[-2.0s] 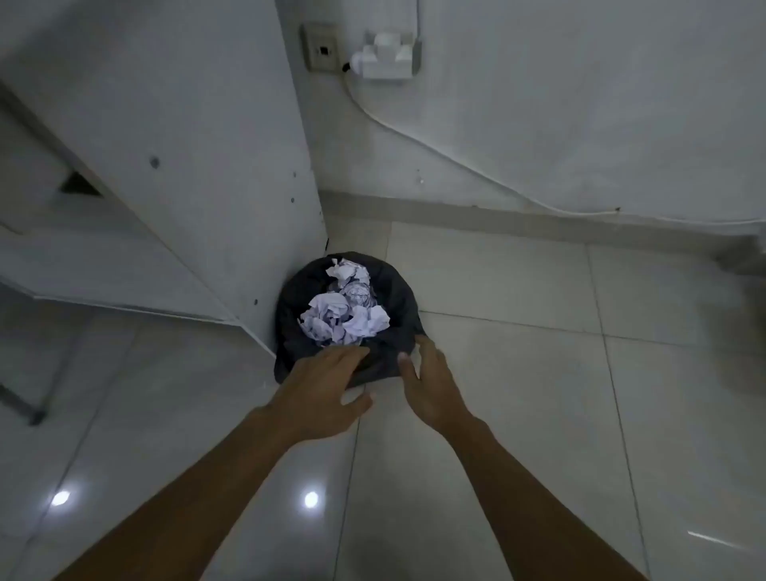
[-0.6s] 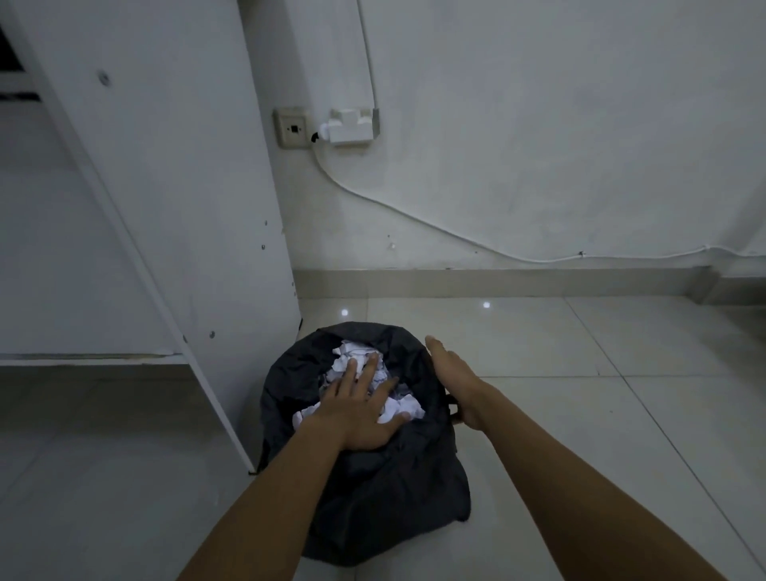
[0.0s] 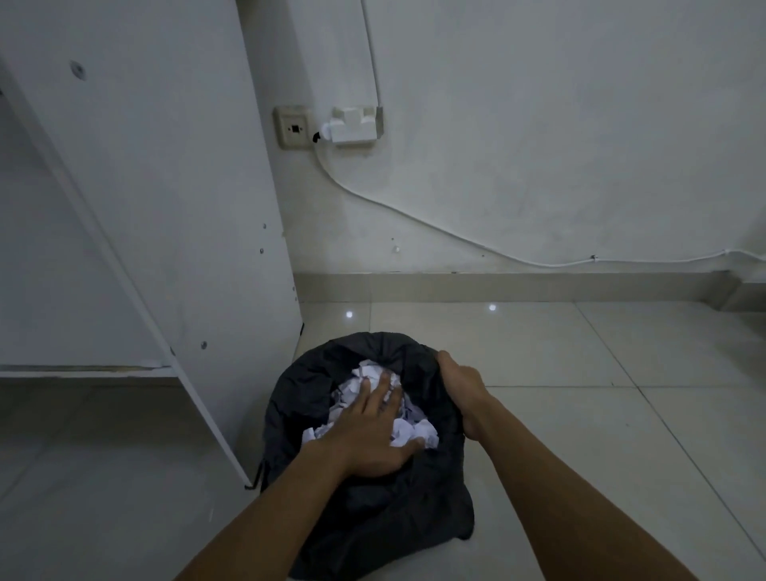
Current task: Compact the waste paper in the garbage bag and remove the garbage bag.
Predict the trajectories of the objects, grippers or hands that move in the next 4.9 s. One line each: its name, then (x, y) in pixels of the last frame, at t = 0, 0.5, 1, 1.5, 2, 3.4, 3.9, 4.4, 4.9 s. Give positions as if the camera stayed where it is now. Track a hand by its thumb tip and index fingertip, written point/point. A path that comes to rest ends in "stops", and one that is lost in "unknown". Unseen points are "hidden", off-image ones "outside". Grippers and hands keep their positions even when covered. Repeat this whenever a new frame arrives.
black garbage bag: (377, 479) (388, 490) (381, 485) (384, 502) (382, 499) (359, 532) (360, 506) (379, 507) (380, 504)
crumpled white waste paper: (373, 413) (388, 421) (388, 425) (390, 458) stops
left hand: (423, 438)/(395, 380) (420, 441)/(403, 380) (423, 436)/(403, 378) (386, 359)/(362, 359) (363, 359)/(382, 342) (368, 398)/(380, 377) (383, 437)/(371, 426) (383, 446)/(374, 437) (384, 441)/(379, 430)
right hand: (435, 361)/(426, 381) (437, 358)/(439, 388) (406, 306)/(428, 326) (420, 331)/(422, 324) (399, 355)/(400, 332) outside/(369, 570) (388, 522)/(380, 523) outside outside/(323, 572)

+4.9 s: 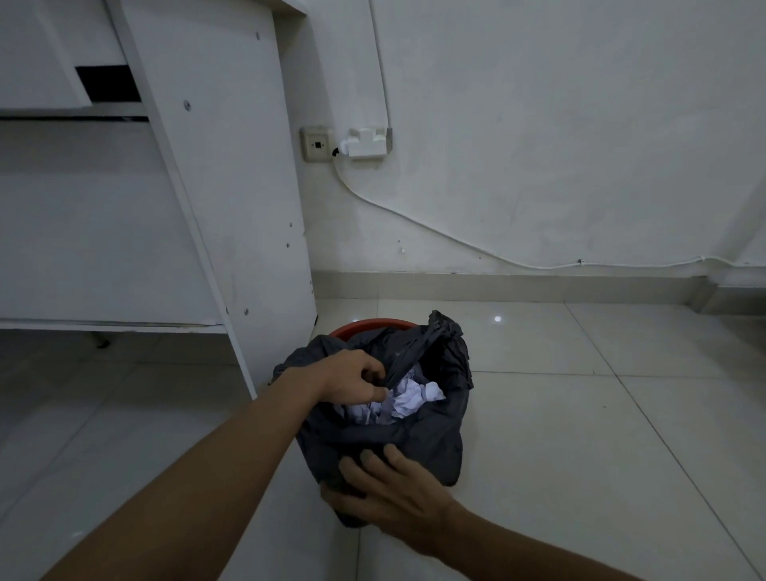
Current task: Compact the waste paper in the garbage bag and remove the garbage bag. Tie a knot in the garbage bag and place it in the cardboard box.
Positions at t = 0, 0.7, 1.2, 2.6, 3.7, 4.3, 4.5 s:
black garbage bag: (383, 434) (374, 407) (381, 403) (388, 391) (404, 362) stops
left hand: (387, 392)/(383, 386) (406, 342)/(401, 386) (371, 411)/(391, 392) (463, 346)/(455, 339) (444, 289)/(443, 278) (449, 321)/(438, 285) (442, 330)/(430, 302)
right hand: (359, 498)/(337, 486) (363, 369)/(383, 387) (394, 422)/(393, 394) (440, 325)/(442, 322) (467, 267)/(469, 253) (448, 278)/(439, 280) (466, 268)/(453, 272)

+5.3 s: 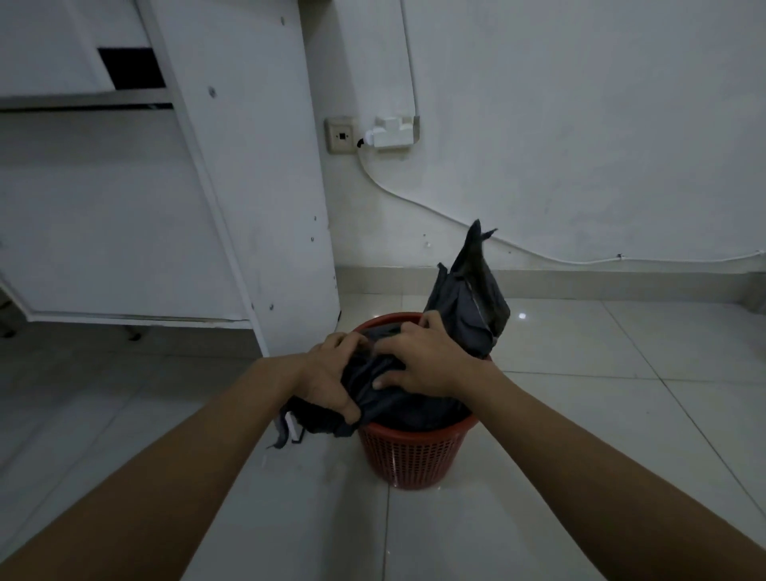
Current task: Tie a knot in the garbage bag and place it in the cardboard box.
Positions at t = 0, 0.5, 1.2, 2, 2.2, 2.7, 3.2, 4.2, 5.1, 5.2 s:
black garbage bag: (407, 395) (407, 394) (395, 365) (407, 375) (417, 376) (438, 376) (440, 377) (441, 393) (455, 393) (460, 400)
left hand: (358, 425)/(373, 345) (357, 363)/(363, 350) (305, 315)/(320, 326) (363, 351)/(350, 364) (372, 346)/(364, 361) (377, 314)/(351, 351) (411, 316)/(402, 316) (424, 334)/(411, 357) (447, 347)/(452, 343) (448, 358)/(452, 350)
right hand: (368, 381)/(373, 358) (361, 371)/(364, 347) (402, 330)/(415, 337) (431, 351)/(452, 353) (441, 342)/(452, 355) (496, 328)/(520, 351) (493, 317)/(504, 328) (431, 357)/(445, 350) (447, 345)/(476, 367) (451, 347)/(482, 366)

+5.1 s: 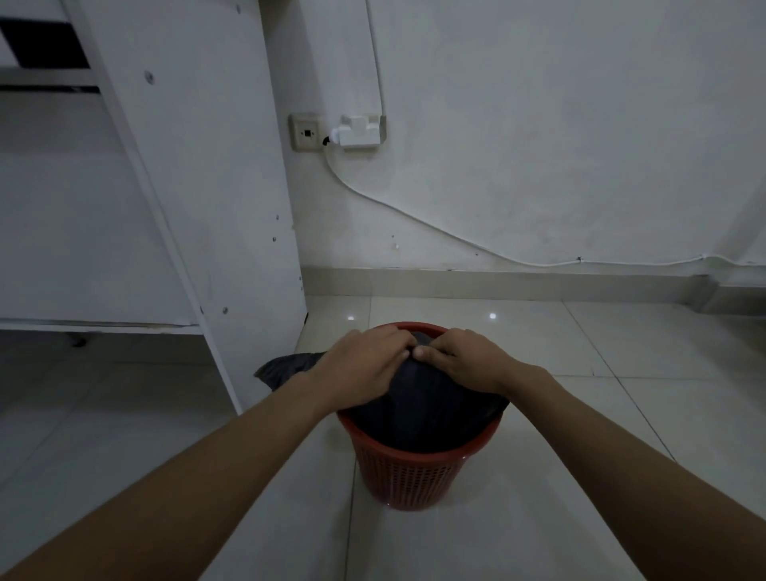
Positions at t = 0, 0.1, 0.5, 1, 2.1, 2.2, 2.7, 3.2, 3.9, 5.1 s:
black garbage bag: (416, 398) (422, 404) (410, 391) (423, 391) (386, 378) (388, 374) (407, 401) (402, 381) (397, 377) (418, 390)
left hand: (408, 351)/(414, 347) (409, 362)/(414, 354) (396, 346)/(392, 349) (370, 365)/(366, 370) (506, 386)/(512, 365) (509, 385)/(515, 380) (481, 385)/(462, 351) (312, 384)/(319, 359) (417, 313)/(389, 282) (411, 352)/(405, 377)
right hand: (409, 349)/(438, 370) (413, 351)/(444, 369) (445, 368)/(453, 373) (462, 365)/(495, 365) (502, 373)/(502, 385) (506, 377)/(496, 381) (490, 318)/(471, 338) (421, 316)/(432, 311) (396, 334)/(398, 319) (426, 299)/(434, 303)

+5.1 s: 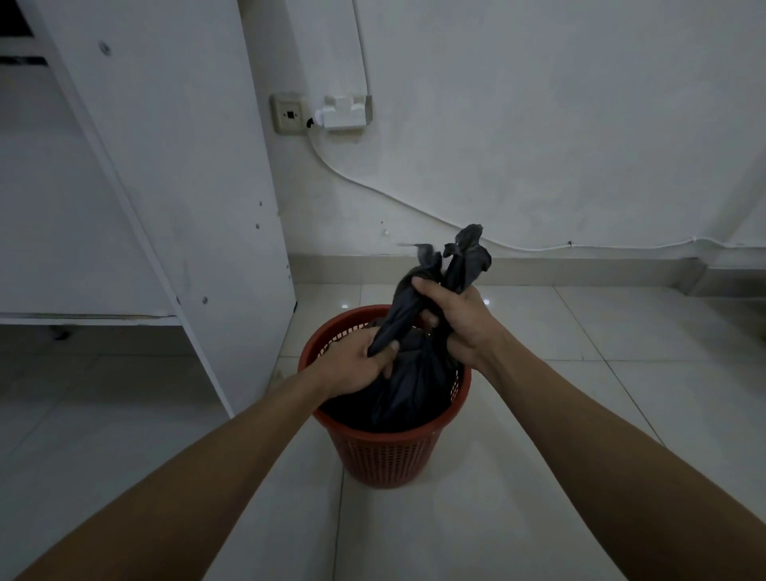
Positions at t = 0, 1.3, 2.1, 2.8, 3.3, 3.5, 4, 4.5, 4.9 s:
black garbage bag: (405, 377) (408, 383) (410, 400) (422, 395) (414, 382) (412, 385) (415, 392) (394, 389) (389, 411)
left hand: (398, 339)/(391, 365) (399, 299)/(406, 315) (409, 319)/(416, 343) (425, 354)/(428, 337) (400, 332)/(405, 322) (394, 336)/(405, 326) (414, 367)/(416, 336) (376, 323)/(385, 338) (383, 369)/(392, 370)
right hand: (411, 285)/(420, 289) (431, 285)/(424, 315) (422, 321)/(418, 342) (427, 312)/(444, 308) (410, 346)/(404, 338) (415, 348)/(413, 336) (422, 352)/(429, 338) (432, 369)/(416, 348) (414, 390)/(416, 380)

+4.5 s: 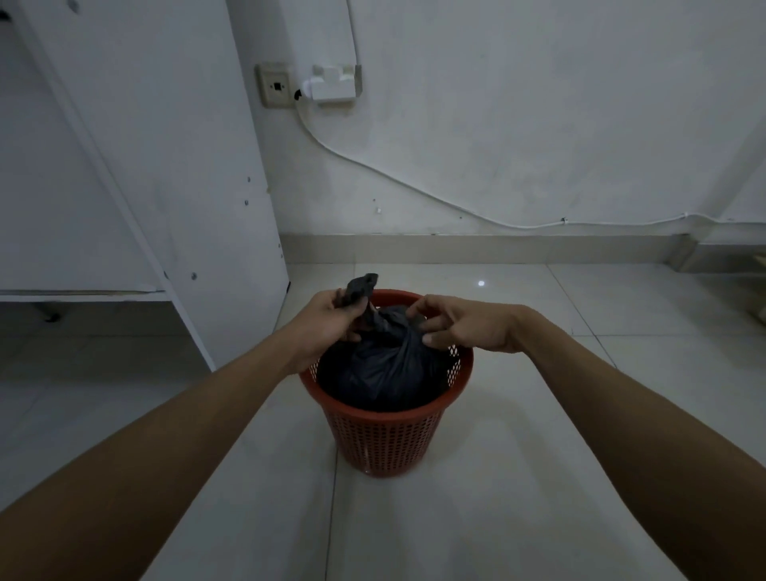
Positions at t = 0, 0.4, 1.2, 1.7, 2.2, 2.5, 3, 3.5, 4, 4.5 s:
black garbage bag: (385, 362) (380, 381) (386, 353) (385, 349) (406, 360) (402, 360) (382, 377) (366, 394) (369, 388) (382, 382)
left hand: (367, 297)/(376, 312) (373, 340)/(382, 342) (331, 332)/(340, 323) (331, 342)/(326, 331) (417, 347)/(404, 349) (407, 356)/(398, 353) (359, 383)/(357, 350) (354, 329)/(342, 338) (329, 327)/(312, 334) (373, 351)/(325, 401)
right hand: (422, 342)/(407, 321) (404, 361)/(407, 353) (427, 334)/(417, 331) (438, 330)/(434, 333) (430, 334)/(428, 339) (439, 324)/(437, 332) (372, 372)/(356, 334) (339, 362)/(334, 347) (355, 364)/(357, 356) (410, 361)/(402, 339)

